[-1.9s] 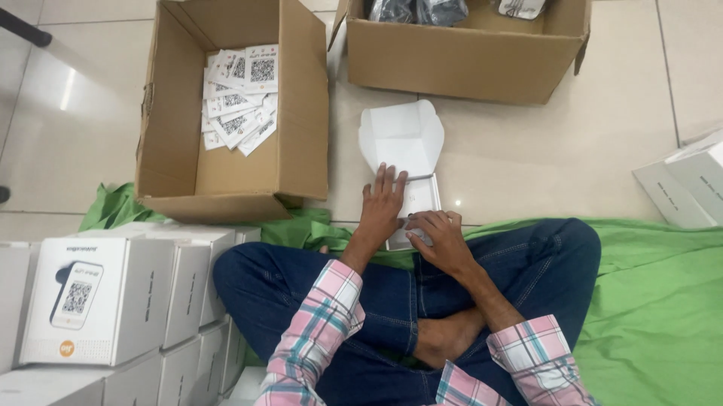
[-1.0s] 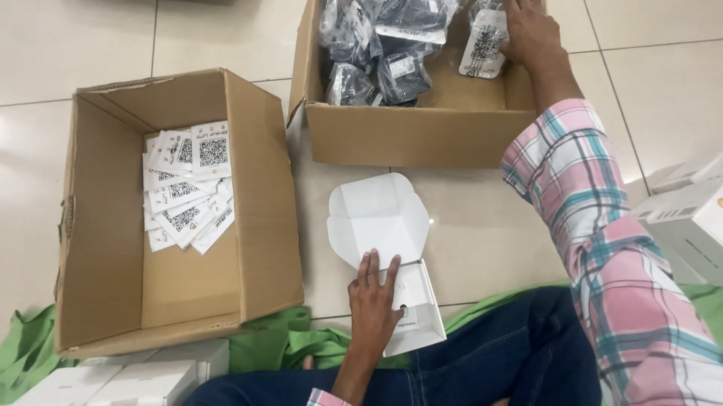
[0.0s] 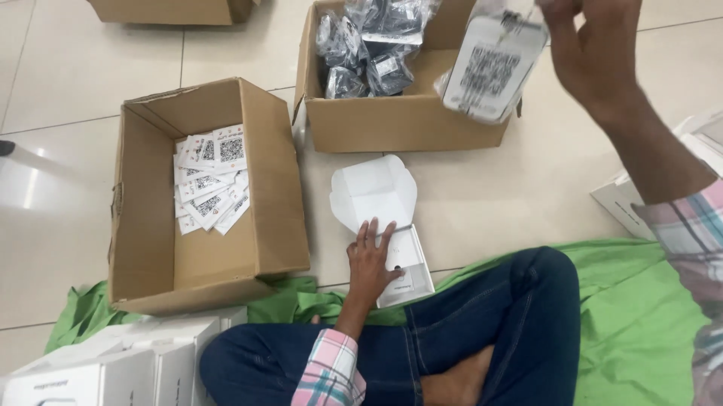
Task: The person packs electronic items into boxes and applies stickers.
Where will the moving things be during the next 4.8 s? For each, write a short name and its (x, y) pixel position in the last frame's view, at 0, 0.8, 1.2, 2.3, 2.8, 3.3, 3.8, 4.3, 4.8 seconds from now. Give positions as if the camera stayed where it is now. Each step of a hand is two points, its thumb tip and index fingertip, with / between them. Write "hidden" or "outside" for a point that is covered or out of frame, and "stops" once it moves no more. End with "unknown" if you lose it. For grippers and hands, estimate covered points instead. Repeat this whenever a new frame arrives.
white Jio product box: (393, 248) (374, 248) (374, 248) (374, 248) (374, 248) (374, 248) (374, 248) (382, 251) (387, 246)
bagged QR speaker device: hidden (404, 313) (404, 318) (407, 300) (424, 272) (392, 273) (390, 264) stops
left hand: (402, 278)/(389, 222) (392, 302)/(367, 259) (396, 300)/(379, 260) (389, 291)/(380, 278) (408, 283)/(393, 259) (378, 277)/(364, 261) (379, 271)/(364, 249) (394, 290)/(375, 254) (395, 296)/(376, 253)

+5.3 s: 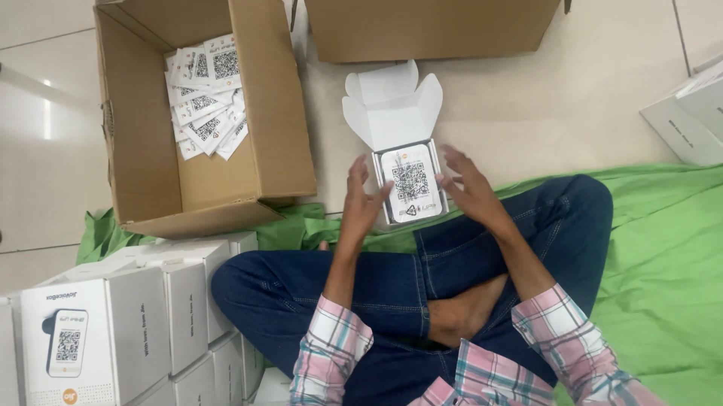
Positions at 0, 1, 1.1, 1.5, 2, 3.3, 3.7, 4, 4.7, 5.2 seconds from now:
white Jio product box: (404, 160) (400, 181) (404, 184) (403, 184) (404, 185) (398, 156) (398, 148) stops
bagged QR speaker device: (410, 183) (402, 192) (409, 212) (408, 214) (409, 218) hidden hidden hidden hidden hidden
left hand: (396, 188)/(368, 153) (370, 215)/(352, 153) (368, 218)/(359, 153) (377, 213)/(368, 156) (375, 206)/(368, 158) (397, 193)/(386, 166) (399, 178)/(382, 149) (393, 179)/(363, 163) (389, 187)/(368, 165) (386, 195)/(377, 152)
right hand: (435, 179)/(436, 147) (432, 173)/(427, 129) (429, 181)/(423, 132) (431, 202)/(417, 140) (429, 196)/(419, 143) (421, 193)/(415, 164) (424, 174)/(424, 141) (426, 175)/(436, 150) (424, 184)/(431, 158) (422, 192)/(418, 154)

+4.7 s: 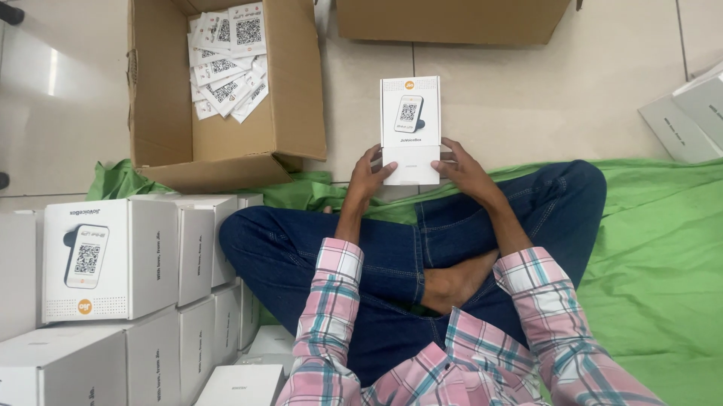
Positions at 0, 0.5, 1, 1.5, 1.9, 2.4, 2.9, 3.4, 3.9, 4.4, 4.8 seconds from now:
white Jio product box: (410, 129) (410, 128) (410, 130) (414, 121) (417, 126) (369, 106) (99, 168) (71, 218) (80, 255) stops
left hand: (397, 166)/(378, 144) (393, 173)/(389, 129) (393, 171)/(388, 135) (360, 148)/(339, 134) (399, 157)/(382, 138) (366, 169)/(330, 140) (156, 228)/(149, 219) (139, 263)/(158, 234) (219, 210)/(223, 201) (501, 181)/(504, 177) (694, 161)/(676, 134)
right hand: (431, 164)/(439, 142) (429, 173)/(428, 134) (428, 165)/(429, 141) (426, 163)/(423, 154) (445, 129)/(447, 122) (419, 102)/(415, 93) (96, 124)/(107, 129) (54, 173)/(73, 167) (179, 185)/(172, 149) (559, 173)/(561, 151) outside

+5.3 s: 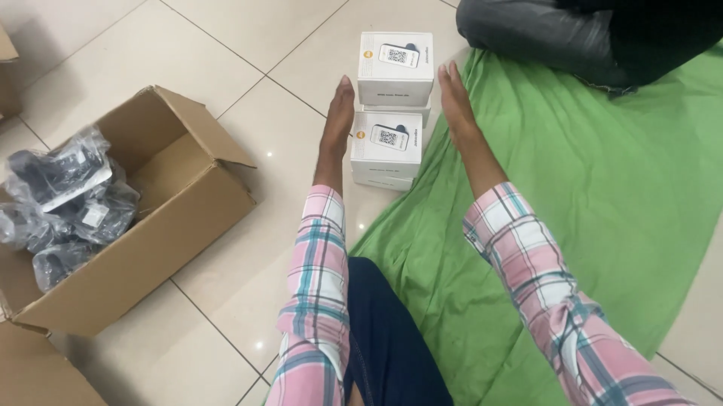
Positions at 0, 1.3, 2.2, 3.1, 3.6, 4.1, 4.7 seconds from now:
white Jio product box: (395, 68) (238, 333) (241, 324) (215, 351) (221, 348) (219, 341) (228, 343)
left hand: (348, 77)/(341, 80) (205, 356)/(184, 349) (203, 349)/(192, 327) (164, 370)/(120, 364) (105, 341)/(128, 321) (204, 364)/(159, 351) (227, 366)/(194, 333)
right hand: (441, 69)/(450, 64) (252, 365)/(268, 349) (266, 349)/(267, 340) (233, 392)/(237, 367) (237, 404)/(234, 383) (235, 400)/(238, 376) (250, 401)/(244, 383)

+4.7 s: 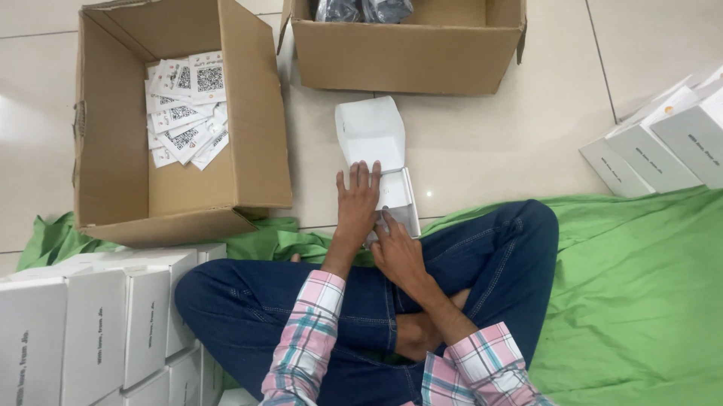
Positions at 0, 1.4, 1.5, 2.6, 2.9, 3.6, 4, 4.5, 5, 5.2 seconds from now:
white Jio product box: (384, 189) (389, 200) (388, 202) (395, 200) (396, 201) (395, 202) (388, 188) stops
bagged QR speaker device: (387, 10) (380, 18) (380, 15) (380, 15) outside (440, 184) (419, 211) (424, 218) (399, 220) (388, 224)
left hand: (371, 205)/(376, 162) (390, 220)/(381, 173) (389, 221)/(380, 173) (396, 222)/(387, 175) (397, 221)/(387, 173) (394, 223)/(386, 171) (397, 240)/(364, 172) (397, 229)/(380, 187) (350, 210)/(362, 203) (339, 202)/(349, 206)
right hand: (376, 244)/(378, 228) (367, 48)/outside (363, 45)/outside (374, 28)/(392, 15) outside/(385, 3) (471, 185)/(448, 186) (454, 209)/(429, 203) (466, 211)/(427, 209) (437, 218)/(390, 226) (423, 220)/(388, 221)

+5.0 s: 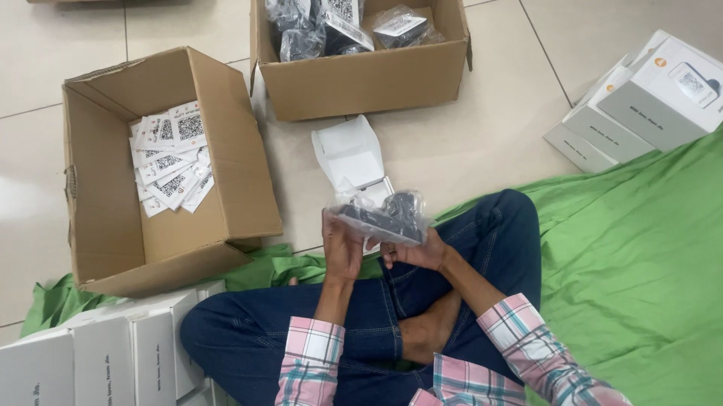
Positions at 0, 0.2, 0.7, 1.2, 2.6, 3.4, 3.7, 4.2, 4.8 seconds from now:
bagged QR speaker device: (382, 219) (372, 224) (365, 247) (371, 256) (378, 239) (379, 241) (379, 237) (376, 231) (374, 229)
left hand: (334, 216)/(344, 208) (321, 209)/(332, 212) (346, 206)/(343, 216) (352, 207)/(349, 194) (365, 228)/(355, 214) (365, 225)/(346, 210) (362, 220)/(348, 210) (362, 222)/(344, 207) (366, 225)/(343, 203)
right hand: (418, 213)/(375, 228) (405, 216)/(373, 224) (381, 261)/(366, 229) (376, 263)/(362, 236) (382, 246)/(382, 200) (385, 235)/(385, 216) (384, 227)/(389, 220) (380, 213)/(396, 222) (382, 211)/(387, 200)

